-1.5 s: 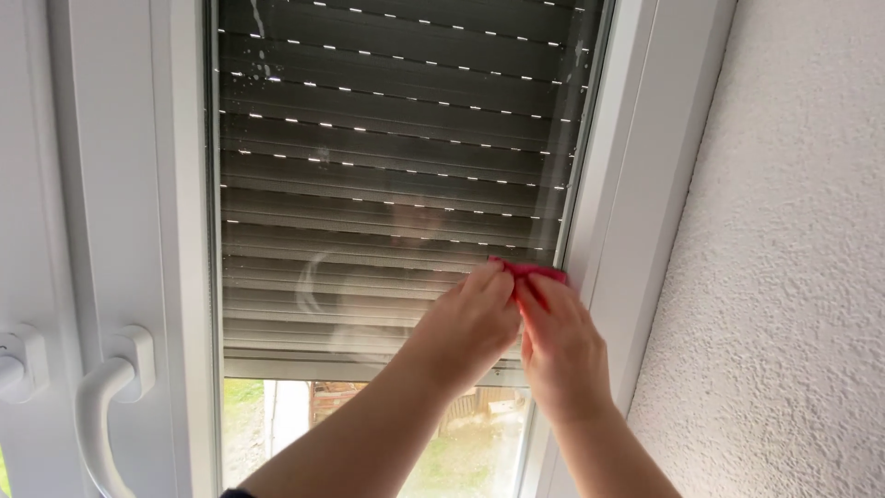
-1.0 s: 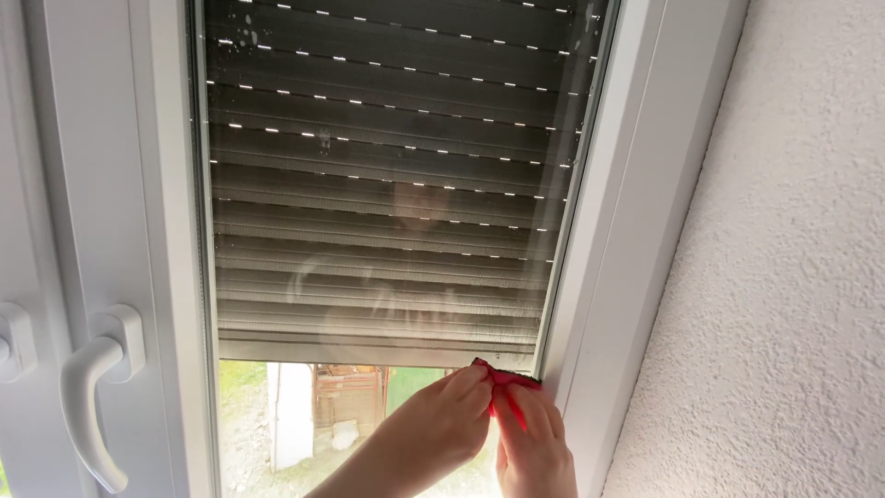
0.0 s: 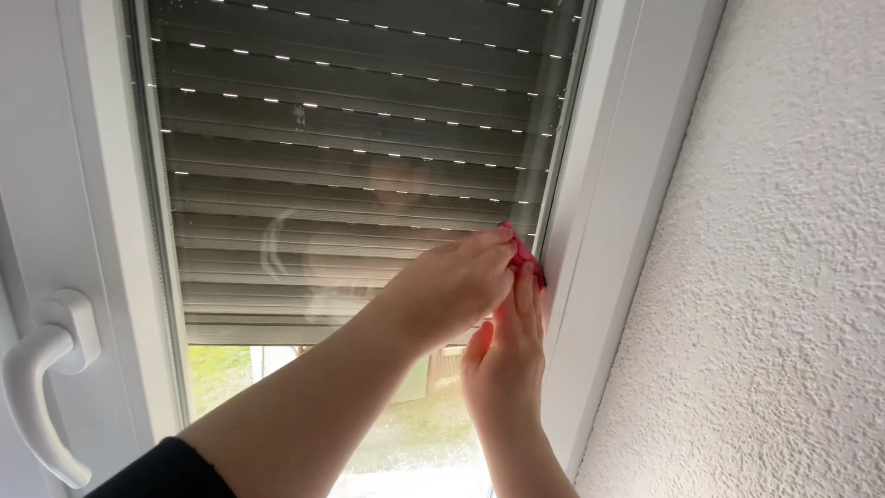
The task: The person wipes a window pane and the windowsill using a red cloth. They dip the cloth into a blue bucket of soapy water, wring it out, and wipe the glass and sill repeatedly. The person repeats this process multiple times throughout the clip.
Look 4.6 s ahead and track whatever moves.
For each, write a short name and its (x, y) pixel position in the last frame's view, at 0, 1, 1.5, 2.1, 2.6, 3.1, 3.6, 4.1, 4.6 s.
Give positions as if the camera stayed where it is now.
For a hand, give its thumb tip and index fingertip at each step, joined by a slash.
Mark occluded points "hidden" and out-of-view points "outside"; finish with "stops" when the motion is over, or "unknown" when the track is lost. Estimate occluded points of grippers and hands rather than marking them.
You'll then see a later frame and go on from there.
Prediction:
red cleaning cloth: (521, 255) (489, 306) (417, 336) (369, 391) (240, 295) (279, 409) (272, 390) (366, 422) (348, 428)
left hand: (494, 285)/(510, 261) (465, 346)/(481, 318) (414, 371)/(413, 350) (351, 415)/(351, 414) (215, 326)/(230, 320) (261, 431)/(268, 424) (257, 417)/(264, 409) (350, 446)/(355, 437) (333, 461)/(339, 436)
right hand: (493, 325)/(504, 269) (492, 329)/(491, 329) (423, 356)/(417, 348) (381, 418)/(363, 411) (264, 311)/(242, 312) (302, 430)/(269, 417) (296, 406)/(267, 407) (378, 438)/(355, 438) (363, 447)/(331, 435)

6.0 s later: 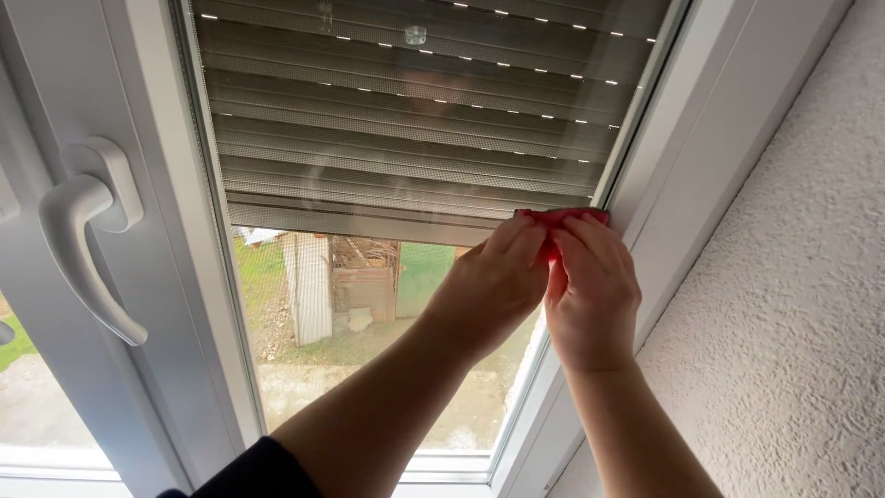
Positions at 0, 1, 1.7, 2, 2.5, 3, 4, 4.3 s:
red cleaning cloth: (556, 223) (496, 394) (472, 459) (459, 477) (364, 477) (292, 476) (470, 482) (467, 483)
left hand: (521, 242)/(531, 252) (482, 408)/(484, 410) (459, 477)/(462, 483) (452, 496)/(458, 494) outside/(358, 493) outside outside outside
right hand: (564, 241)/(557, 234) (500, 409)/(497, 401) (479, 469)/(470, 461) outside/(464, 484) outside/(364, 484) (299, 497)/(293, 481) outside/(469, 490) outside/(466, 494)

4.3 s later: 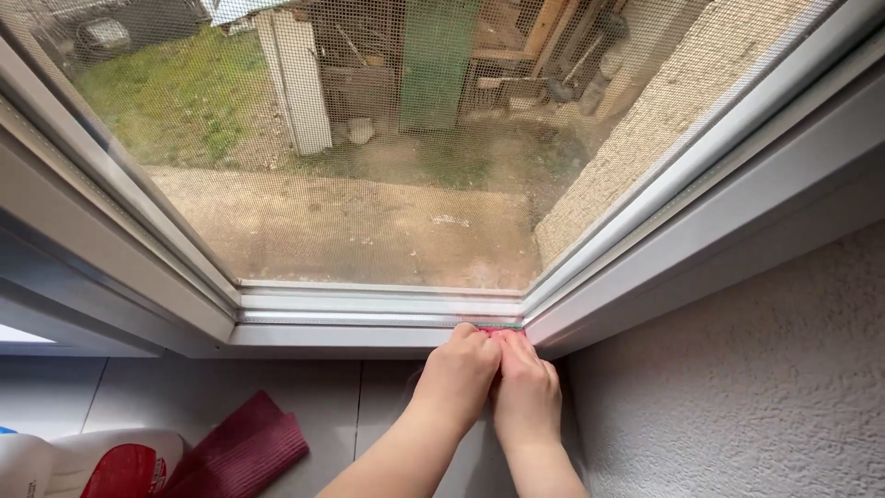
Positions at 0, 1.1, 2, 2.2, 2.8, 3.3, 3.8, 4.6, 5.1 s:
red cleaning cloth: (495, 332) (620, 325) (585, 46) (517, 166) (316, 14) outside (141, 27) hidden hidden
left hand: (467, 359)/(482, 368) (585, 386)/(611, 372) (470, 153)/(592, 63) (445, 234)/(484, 224) (288, 112)/(287, 75) (391, 90)/(399, 21) (83, 115)/(108, 122) unknown
right hand: (498, 363)/(493, 344) (611, 400)/(614, 365) (541, 269)/(526, 84) (521, 280)/(498, 211) (354, 118)/(302, 13) (480, 52)/outside (214, 148)/(191, 112) unknown

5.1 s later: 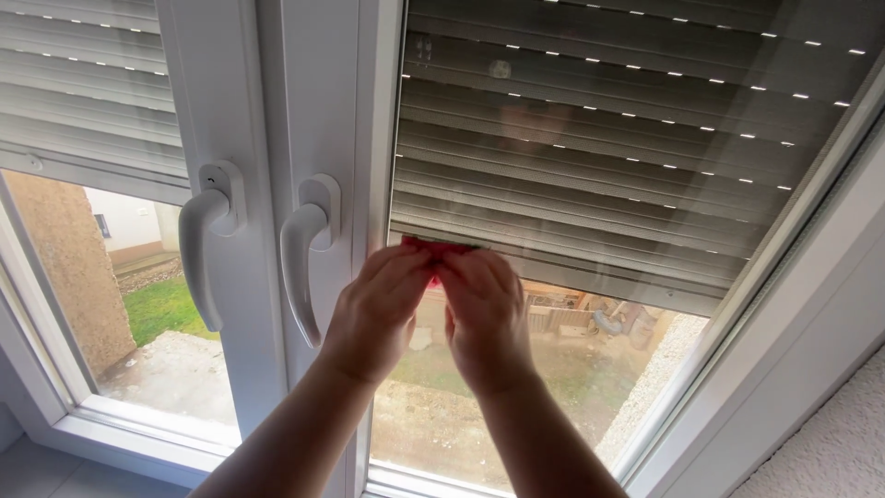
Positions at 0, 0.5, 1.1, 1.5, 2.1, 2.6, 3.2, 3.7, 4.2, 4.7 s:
red cleaning cloth: (437, 253) (480, 349) (432, 388) (449, 353) (456, 425) (417, 414) (429, 401) (416, 456) (411, 480) (445, 446)
left hand: (423, 271)/(438, 268) (468, 367)/(468, 369) (419, 409)/(425, 403) (435, 373)/(437, 372) (438, 435)/(446, 441) (404, 430)/(410, 426) (416, 419)/(424, 413) (401, 466)/(410, 466) (401, 490)/(406, 489) (431, 457)/(442, 452)
right hand: (450, 273)/(432, 271) (488, 373)/(485, 364) (440, 417)/(433, 405) (457, 377)/(452, 369) (464, 446)/(458, 436) (426, 430)/(418, 425) (439, 419)/(431, 412) (426, 466)/(418, 462) (421, 490)/(413, 487) (457, 462)/(448, 452)

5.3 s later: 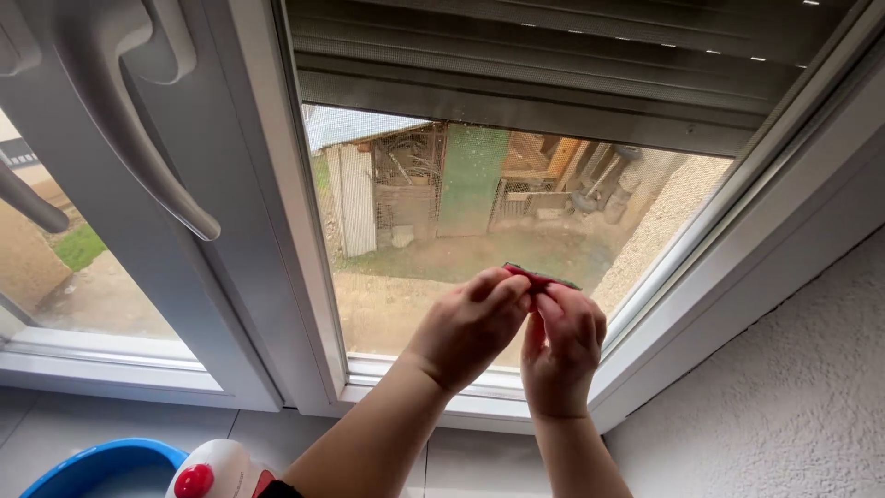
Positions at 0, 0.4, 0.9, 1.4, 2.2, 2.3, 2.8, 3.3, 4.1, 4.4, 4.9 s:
red cleaning cloth: (538, 281) (485, 272) (589, 244) (569, 185) (569, 308) (544, 339) outside outside outside outside outside
left hand: (522, 297)/(523, 294) (462, 296)/(472, 282) (552, 278)/(579, 248) (541, 238)/(578, 202) (557, 345)/(571, 328) (517, 380)/(543, 369) outside outside outside outside outside
right hand: (538, 304)/(542, 296) (493, 315)/(485, 288) (575, 299)/(588, 257) (587, 263)/(568, 207) (583, 334)/(574, 311) (564, 368)/(546, 342) outside outside outside outside outside

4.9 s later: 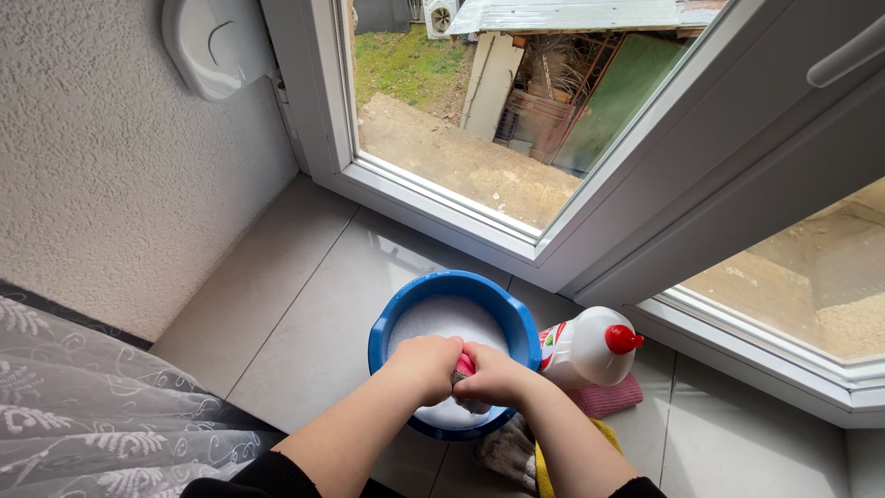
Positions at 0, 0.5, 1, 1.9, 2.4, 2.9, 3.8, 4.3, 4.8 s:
red cleaning cloth: (465, 365) hidden hidden (431, 405) (459, 418) (626, 447) hidden hidden hidden
left hand: (445, 383)/(450, 365) (429, 376)/(441, 370) (427, 377)/(436, 385) (405, 398)/(416, 397) (432, 434)/(438, 409) (600, 450)/(628, 420) unknown
right hand: (459, 394)/(455, 372) (456, 386)/(455, 391) (465, 383)/(467, 391) (434, 408)/(437, 413) (443, 449)/(465, 442) outside/(606, 423) unknown

